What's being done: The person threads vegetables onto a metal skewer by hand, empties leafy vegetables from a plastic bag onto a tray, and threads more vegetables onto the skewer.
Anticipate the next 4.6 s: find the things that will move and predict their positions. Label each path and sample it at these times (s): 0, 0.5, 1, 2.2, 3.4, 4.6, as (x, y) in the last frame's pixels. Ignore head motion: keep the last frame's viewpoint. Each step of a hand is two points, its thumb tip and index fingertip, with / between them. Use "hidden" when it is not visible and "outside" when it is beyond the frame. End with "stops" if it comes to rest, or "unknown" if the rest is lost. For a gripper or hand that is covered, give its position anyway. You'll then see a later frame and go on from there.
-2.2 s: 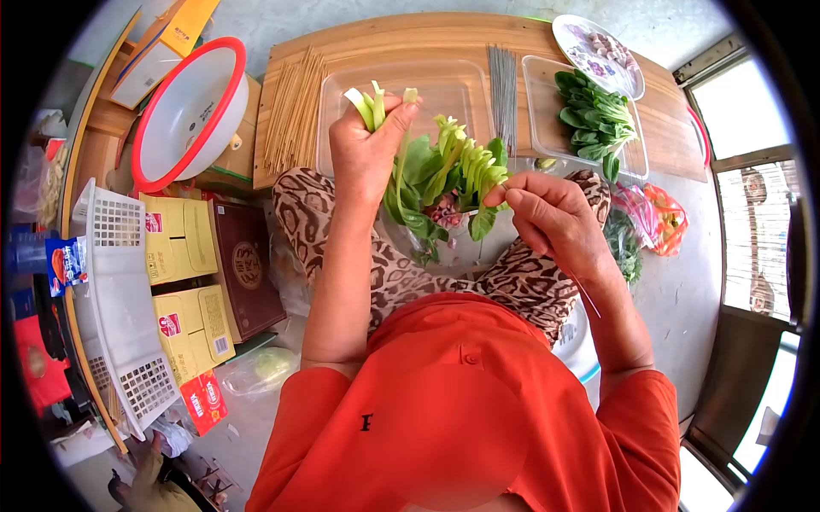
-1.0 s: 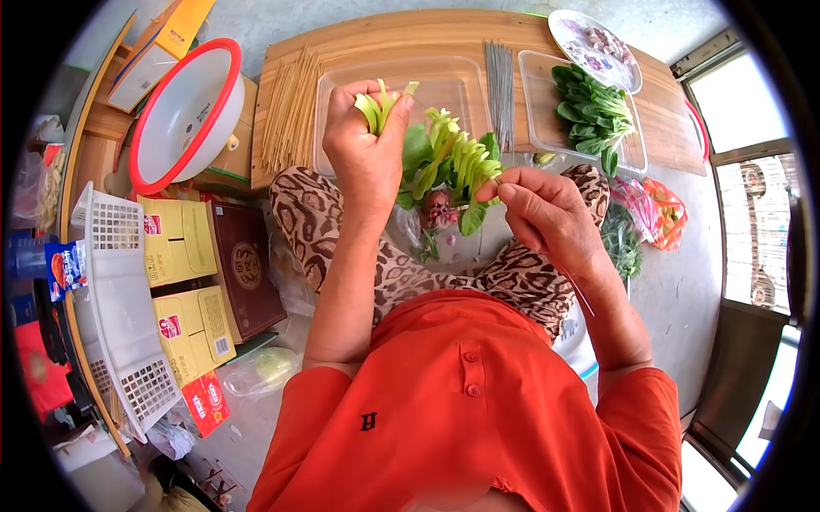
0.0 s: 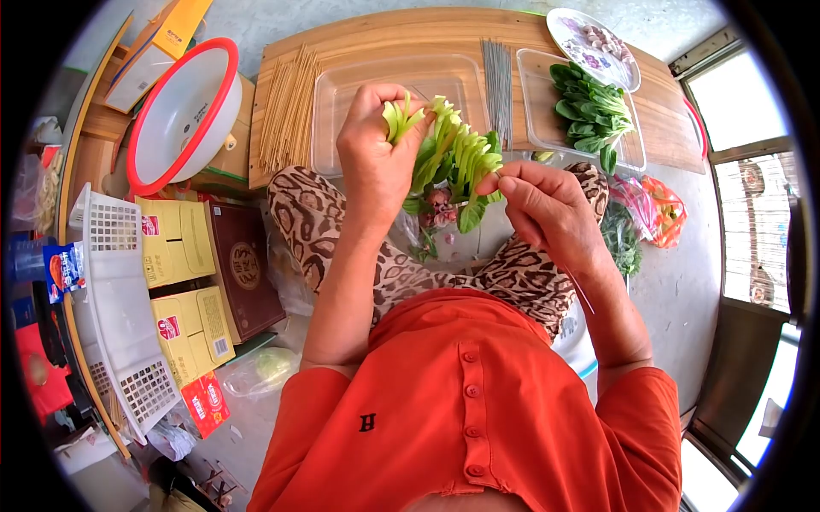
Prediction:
metal skewer threaded with bok choy: (474, 151) (490, 137) (467, 90) (469, 84) (454, 139) (450, 123)
handful of bok choy leaves: (401, 123) (376, 126) (442, 127) (431, 124) (358, 92) (373, 103)
left hand: (422, 111)/(410, 95) (388, 96)/(419, 108) (462, 136)/(452, 131) (469, 135)/(466, 129) (382, 86)/(381, 83) (393, 97)/(392, 89)
right hand: (507, 180)/(485, 195) (522, 164)/(501, 174) (475, 121)/(470, 123) (481, 110)/(477, 112) (486, 177)/(468, 183) (479, 162)/(463, 168)

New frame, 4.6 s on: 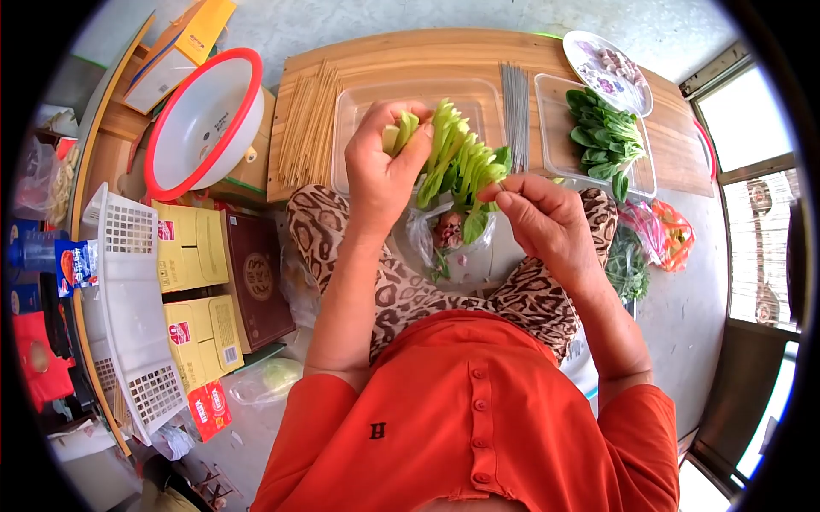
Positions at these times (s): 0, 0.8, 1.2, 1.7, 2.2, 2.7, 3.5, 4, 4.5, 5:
metal skewer threaded with bok choy: (477, 159) (470, 175) (466, 171) (465, 170) (460, 161) (488, 154) (478, 164) (464, 168) stops
handful of bok choy leaves: (402, 133) (386, 121) (393, 119) (396, 118) (411, 128) (336, 136) (383, 134) (394, 146) stops
left hand: (422, 128)/(421, 121) (398, 121)/(398, 119) (403, 120)/(398, 116) (403, 121)/(397, 117) (417, 127)/(404, 118) (339, 119)/(344, 104) (385, 116)/(394, 109) (385, 111)/(416, 112) (378, 112)/(413, 108) (380, 115)/(415, 112)
right hand: (502, 198)/(486, 202) (498, 213)/(483, 216) (492, 209)/(478, 213) (490, 209)/(476, 213) (490, 204)/(473, 208) (510, 186)/(494, 193) (505, 205)/(489, 208) (492, 210)/(477, 214) stops

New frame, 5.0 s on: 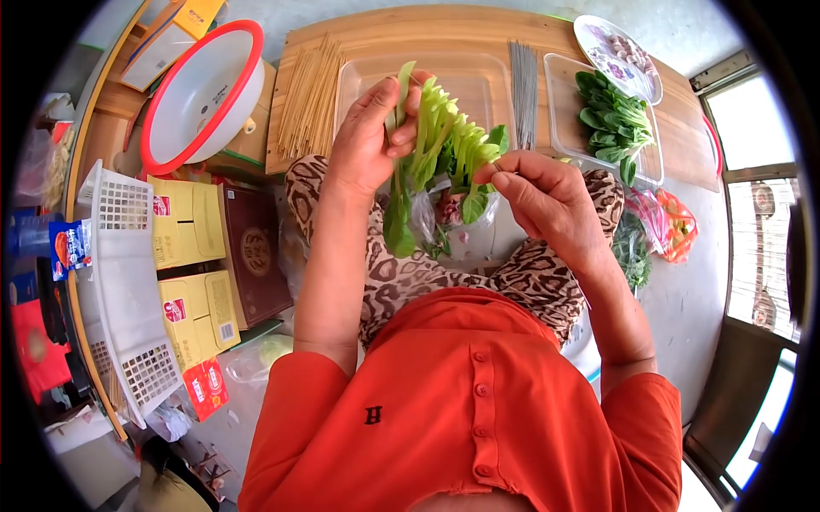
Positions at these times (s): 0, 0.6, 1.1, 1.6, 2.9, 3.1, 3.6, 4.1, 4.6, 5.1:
metal skewer threaded with bok choy: (469, 136) (470, 138) (470, 140) (493, 126) (470, 143) (470, 140) (469, 138) (475, 115) (532, 128) (519, 143)
handful of bok choy leaves: (400, 115) (398, 121) (399, 152) (372, 158) (411, 89) (413, 86) (410, 80) (414, 77) hidden hidden
left hand: (387, 78)/(423, 77) (392, 80)/(427, 81) (406, 92)/(437, 96) (374, 95)/(385, 87) (418, 88)/(424, 81) (418, 91)/(423, 85) (409, 86)/(408, 75) (405, 81)/(409, 58) (470, 103)/(477, 74) (490, 136)/(492, 114)

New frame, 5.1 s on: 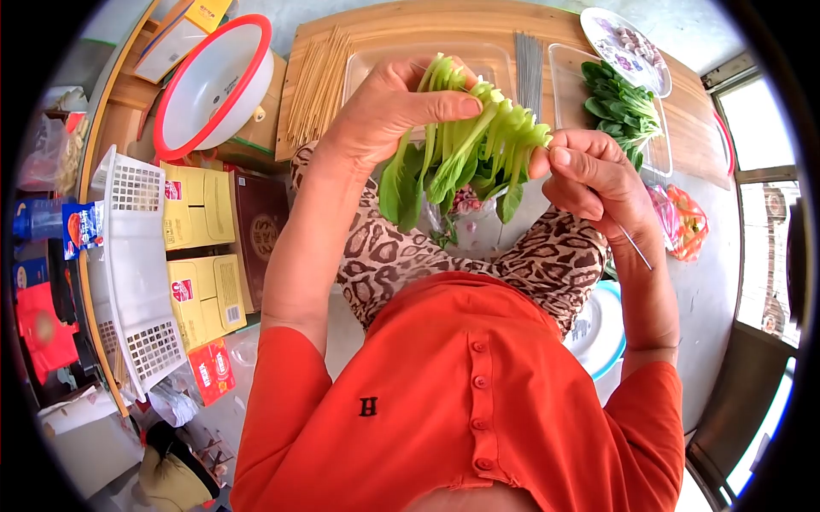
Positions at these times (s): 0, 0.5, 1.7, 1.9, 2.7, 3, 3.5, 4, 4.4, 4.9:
metal skewer threaded with bok choy: (500, 113) (497, 113) (483, 97) (488, 97) (641, 51) (674, 64) (667, 118) (670, 83) (675, 63) (668, 124)
left hand: (469, 106)/(474, 88) (464, 106)/(476, 91) (455, 91)/(463, 76) (453, 89)/(461, 73) (450, 96)/(454, 89) (428, 126)/(435, 120) (459, 141)/(462, 136) (470, 151)/(472, 145) (455, 159)/(458, 153) (459, 164)/(463, 159)
right hand: (557, 146)/(534, 170) (556, 143)/(533, 169) (551, 130)/(530, 155) (550, 140)/(527, 160) (678, 139)/(670, 129) (685, 122)/(678, 114) (674, 147)/(672, 143) (679, 122)/(675, 116) (685, 116)/(678, 107) (670, 151)/(665, 147)

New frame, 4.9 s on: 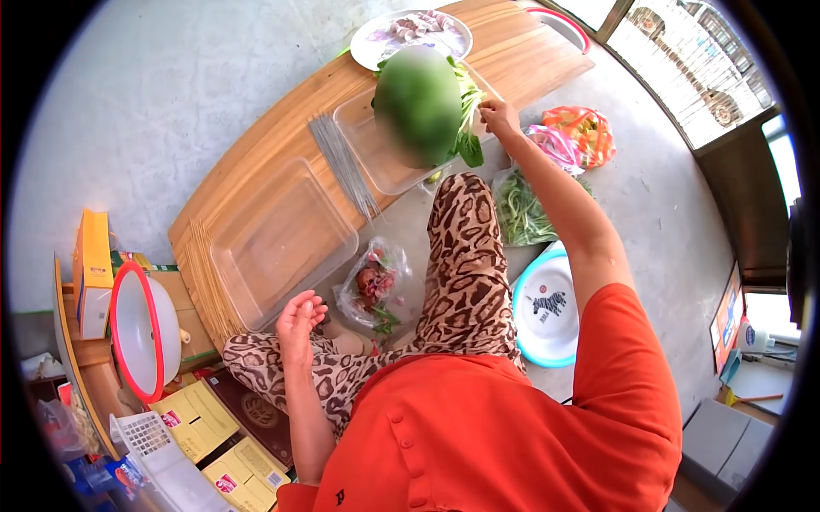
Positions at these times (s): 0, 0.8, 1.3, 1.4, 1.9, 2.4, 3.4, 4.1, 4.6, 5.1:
metal skewer threaded with bok choy: (464, 87) (438, 90) stops
thin bare metal skewer: hidden hidden hidden hidden hidden hidden hidden hidden (328, 211) (297, 280)
left hand: (307, 302)/(310, 293) (314, 307)/(316, 296) (306, 323)/(314, 312) (306, 322)/(317, 315) (347, 315)/(355, 315) (340, 286)/(362, 277) (327, 327)/(349, 298) (257, 292)/(267, 283) (279, 281)/(289, 272) (313, 287)/(321, 283)
right hand: (482, 109)/(478, 108) (426, 108)/(427, 85) (398, 106)/(382, 74) (372, 122)/(354, 96) (366, 244)/(363, 237) (322, 324)/(314, 307) (369, 248)/(371, 239) (372, 215)/(374, 219) (344, 234)/(346, 241) (321, 292)/(326, 294)

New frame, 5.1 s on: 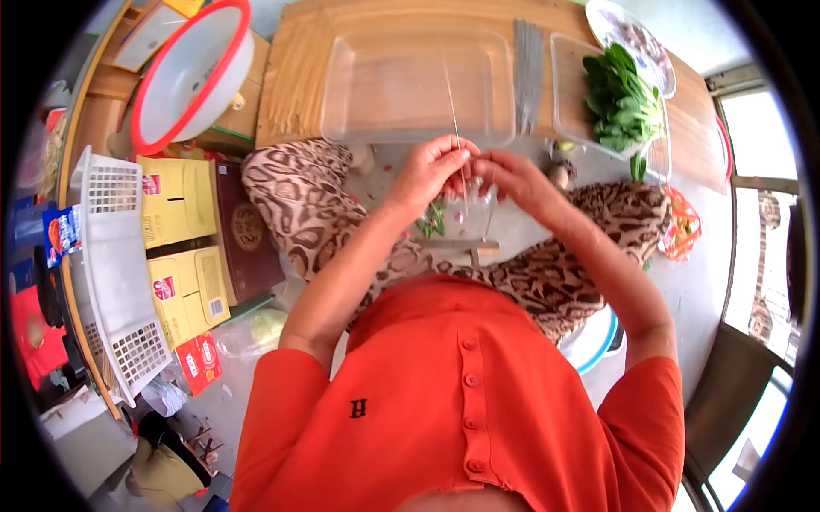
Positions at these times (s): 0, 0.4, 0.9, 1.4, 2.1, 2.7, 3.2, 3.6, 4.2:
thin bare metal skewer: (456, 133) (508, 144) (526, 119) (534, 78) hidden hidden hidden hidden hidden
clear plastic bag of leafy greens: (640, 256) (640, 256) (640, 256) (640, 256) (640, 256) (640, 256) (644, 244) (651, 247) (696, 277)
left hand: (468, 154)/(477, 158) (480, 167)/(486, 167) (440, 185)/(446, 186) (450, 198)/(454, 199) (455, 214)/(457, 213) (455, 220)/(455, 220) (449, 222)/(449, 223) (459, 229)/(460, 231) (464, 225)/(465, 224)
right hand: (479, 167)/(471, 172) (519, 121)/(504, 127) (532, 129)/(520, 129) (527, 89)/(526, 85) (689, 203)/(687, 201) (642, 259)/(645, 263) (647, 241)/(654, 252) (648, 241)/(642, 246) (703, 271)/(697, 270)

